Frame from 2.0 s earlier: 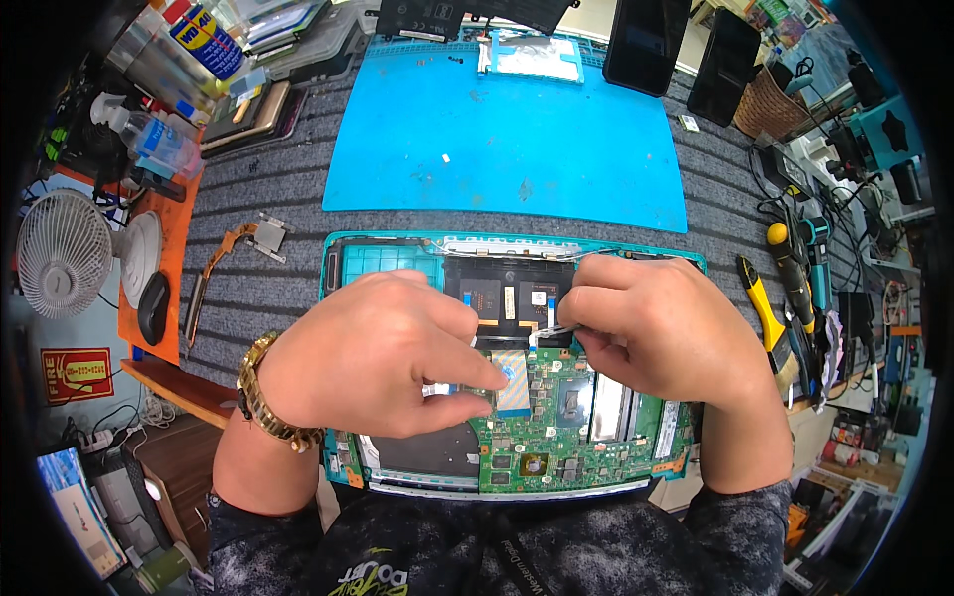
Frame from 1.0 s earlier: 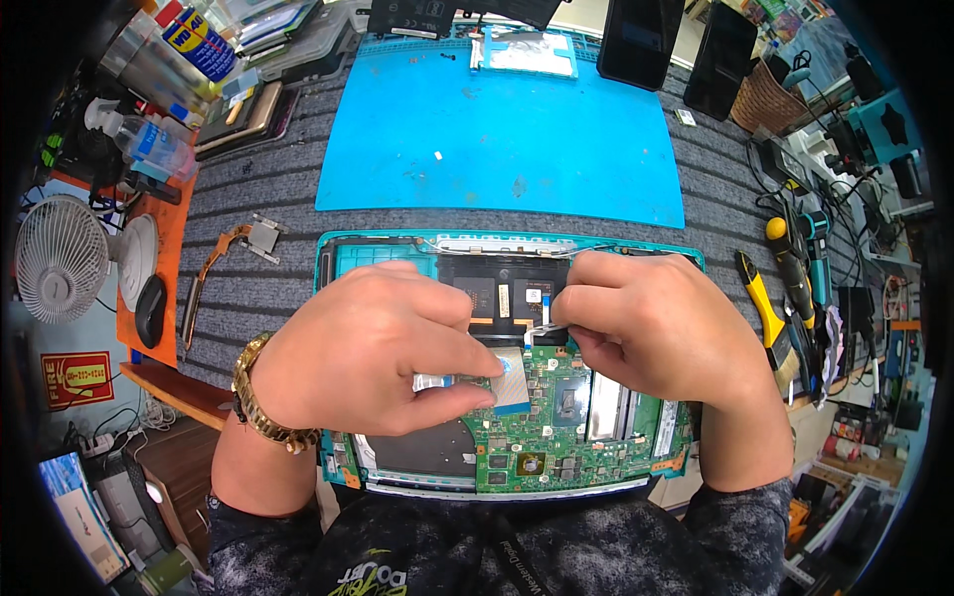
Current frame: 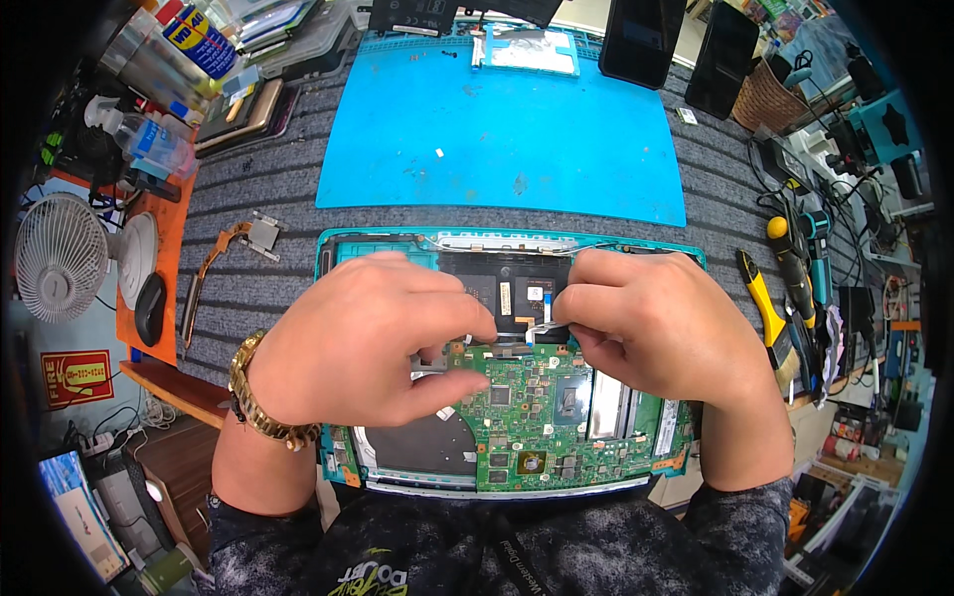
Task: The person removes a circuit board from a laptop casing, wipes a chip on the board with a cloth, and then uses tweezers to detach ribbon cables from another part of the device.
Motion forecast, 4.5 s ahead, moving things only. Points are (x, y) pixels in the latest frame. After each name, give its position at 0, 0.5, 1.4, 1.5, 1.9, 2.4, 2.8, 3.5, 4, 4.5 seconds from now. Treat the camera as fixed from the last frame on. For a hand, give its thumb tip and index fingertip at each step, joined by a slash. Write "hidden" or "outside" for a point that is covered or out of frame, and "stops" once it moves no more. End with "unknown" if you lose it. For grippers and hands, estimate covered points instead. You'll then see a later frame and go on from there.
metal tweezers: (553, 326) (553, 325) (584, 328) (585, 329) (591, 332) (587, 335) (562, 370) (586, 306) (552, 327) (560, 328)
wide ribbon cable with blue tip and black back: (510, 344) (510, 344) (510, 344) (510, 344) (510, 344) (510, 344) (513, 369) (499, 334) stops
left hand: (470, 383)/(478, 347) (441, 399)/(447, 341) (442, 400)/(465, 344) (440, 401)/(463, 346) (441, 400)/(458, 342) (440, 404)/(459, 346) (440, 405)/(458, 351) (435, 405)/(454, 337) stops
right hand: (586, 333)/(573, 319) (589, 328)/(578, 316) (598, 348)/(599, 327) (599, 351)/(599, 331) (599, 353)/(595, 335) (589, 353)/(572, 329) (576, 381)/(517, 354) (593, 325)/(577, 301) (595, 330)/(569, 320) (605, 327)/(581, 315)

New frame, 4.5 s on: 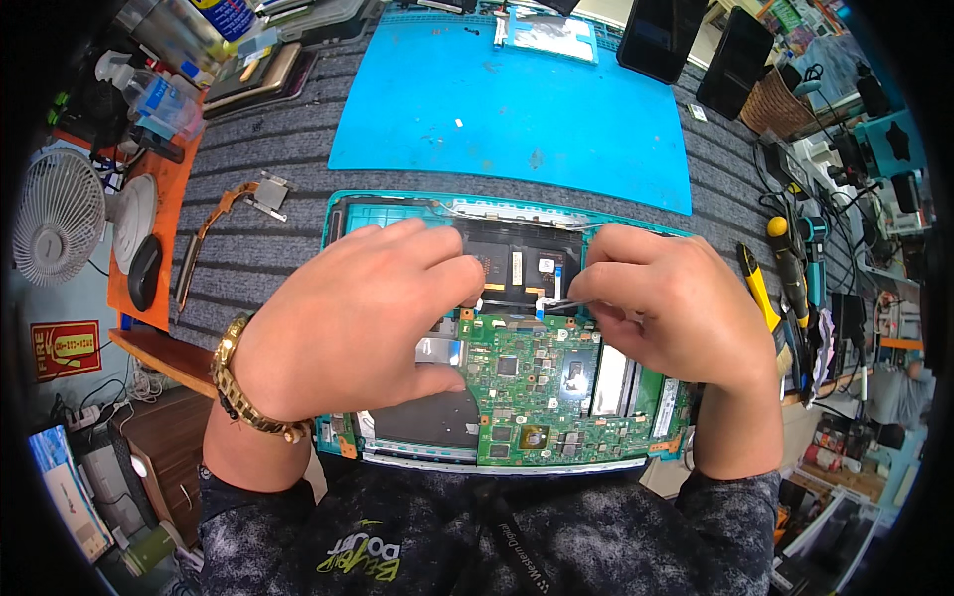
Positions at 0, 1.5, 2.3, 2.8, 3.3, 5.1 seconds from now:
metal tweezers: (566, 304) (515, 287) (604, 334) (596, 343) stops
left hand: (437, 374)/(459, 306) (450, 361)/(452, 298) (458, 362)/(440, 295) (462, 339)/(430, 287) (463, 342)/(432, 286) (437, 371)/(462, 310)
right hand: (610, 305)/(588, 292) (578, 301)/(530, 280) (612, 340)/(585, 321) (611, 342)/(579, 325) (615, 342)/(571, 320) (600, 357)/(576, 315)

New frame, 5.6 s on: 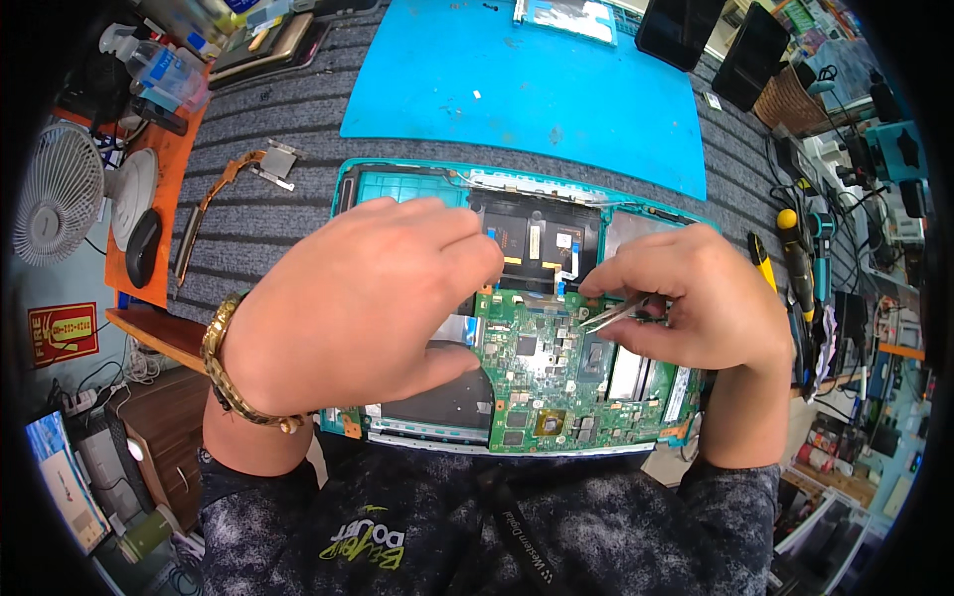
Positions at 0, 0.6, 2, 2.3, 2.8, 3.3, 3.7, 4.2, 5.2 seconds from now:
metal tweezers: (611, 314) (614, 300) (658, 339) (536, 346) (514, 316) (508, 316) (516, 311) (558, 297) (540, 289)
left hand: (449, 348)/(478, 277) (451, 343)/(479, 274) (450, 311)/(448, 287) (453, 307)/(448, 281) (456, 307)/(452, 275) (461, 311)/(451, 274) (454, 310)/(439, 275) (443, 304)/(437, 275) (443, 306)/(436, 279)
right hand: (612, 328)/(596, 292) (628, 310)/(593, 281) (629, 364)/(616, 340) (562, 345)/(519, 329) (539, 310)/(504, 306) (539, 312)/(490, 307) (554, 301)/(496, 302) (554, 317)/(534, 283) (519, 329)/(520, 257)

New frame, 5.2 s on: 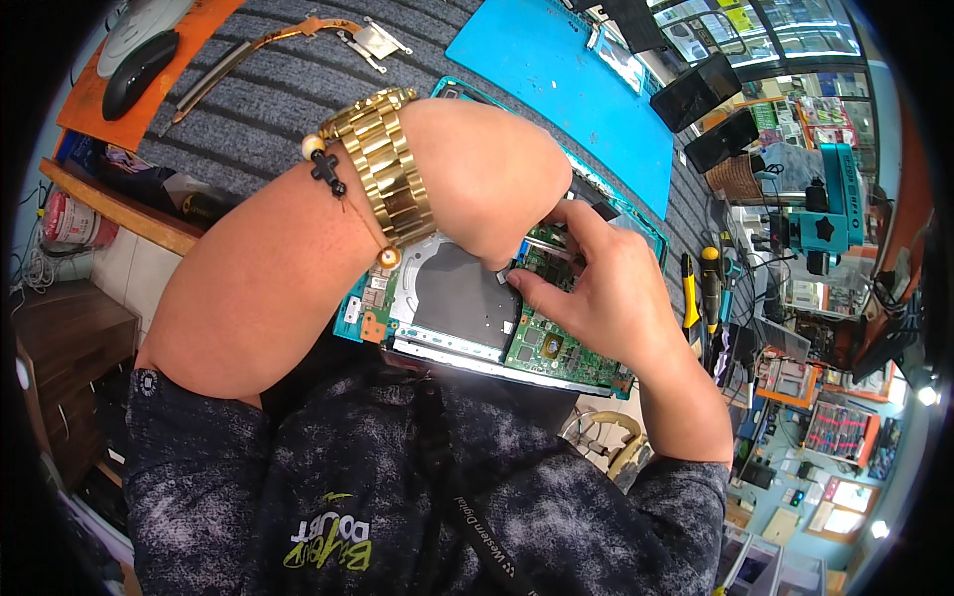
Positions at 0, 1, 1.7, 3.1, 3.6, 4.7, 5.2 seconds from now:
metal tweezers: (552, 249) (539, 263) (532, 263) (603, 276) (664, 290) (687, 298) (685, 309)
small green circuit board with white ribbon cable: (377, 294) (377, 294) (379, 283) (382, 273) (447, 188) (473, 53) (488, 53)
left hand: (479, 239)/(475, 214) (477, 234)/(476, 210) (467, 231)/(469, 205) (478, 216)/(485, 179) (526, 113)/(510, 89) outside (520, 17)/outside
right hand: (523, 280)/(541, 219) (523, 270)/(529, 239) (515, 269)/(521, 235) (553, 266)/(562, 221) (631, 296)/(639, 268) (675, 310)/(682, 289) (673, 310)/(681, 295)

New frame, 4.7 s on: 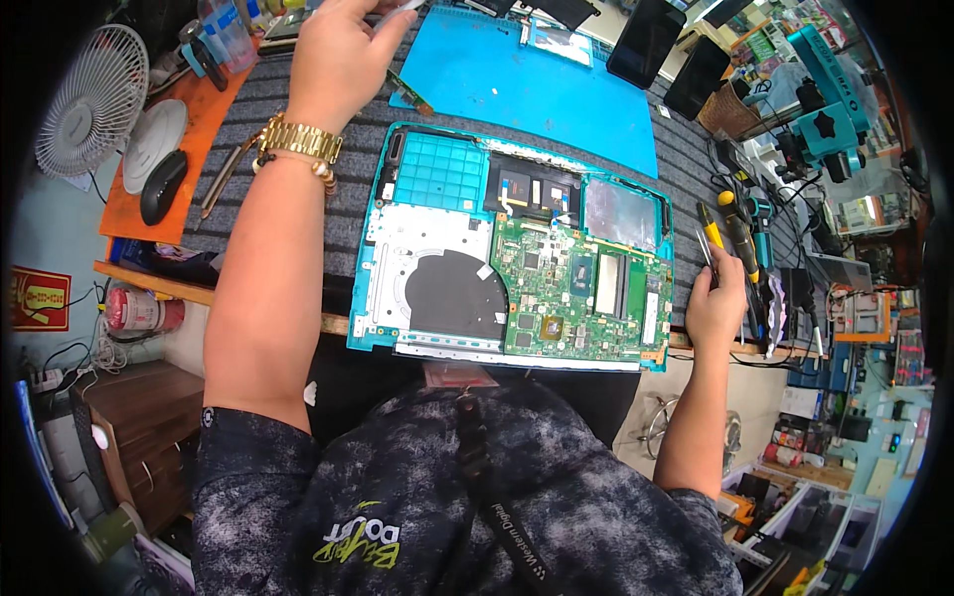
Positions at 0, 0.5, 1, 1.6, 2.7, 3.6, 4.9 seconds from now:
large green motherboard: (581, 292) (581, 292) (576, 294) (574, 295) (578, 295) (591, 292) (673, 294)
metal tweezers: (705, 250) (707, 263) (707, 275) (706, 296) stops
left hand: (409, 14)/(400, 0) (443, 46)/(440, 14) (471, 268)/(512, 203) (476, 257)/(499, 214) (480, 256)/(503, 209) (500, 248)/(523, 192) (496, 200)/(512, 179)
right hand: (710, 269)/(711, 245) (709, 270)/(713, 252) (706, 273)/(712, 254) (628, 337)/(659, 234) (618, 367)/(620, 230) (626, 362)/(631, 230) (682, 405)/(725, 233)

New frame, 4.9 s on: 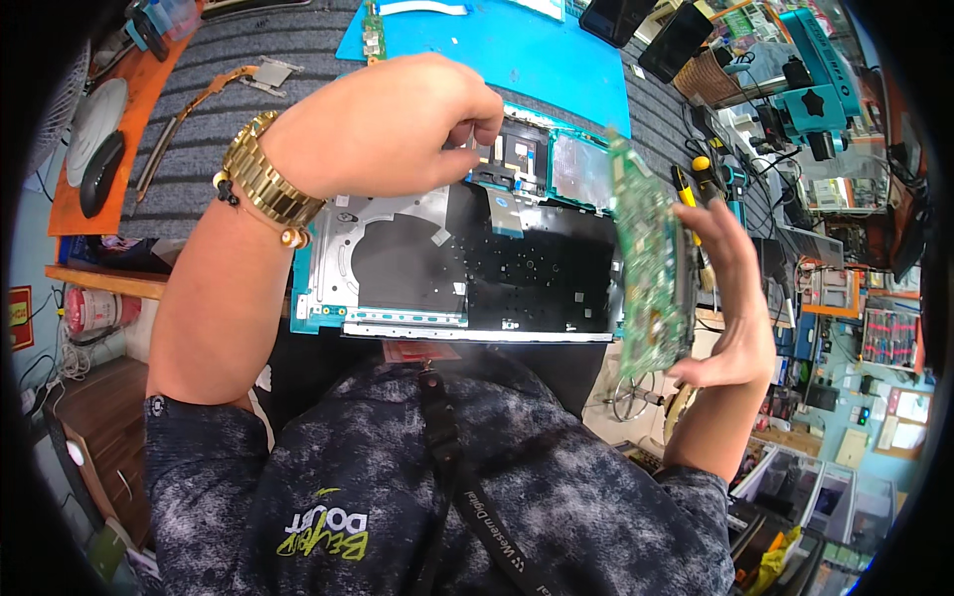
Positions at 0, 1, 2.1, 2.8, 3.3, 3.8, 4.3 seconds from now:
large green motherboard: (648, 261) (632, 134) (634, 142) stops
wide ribbon cable with blue tip and black back: (489, 167) (511, 166) (502, 153) (512, 128) stops
left hand: (453, 157)/(472, 134) (493, 156)/(487, 145) (499, 147)/(465, 136) (495, 130)/(474, 124) (489, 134)/(476, 136) stops
right hand: (660, 379)/(707, 199) (648, 199)/(671, 102) (519, 207)/(526, 186) (497, 183)/(503, 175) stops

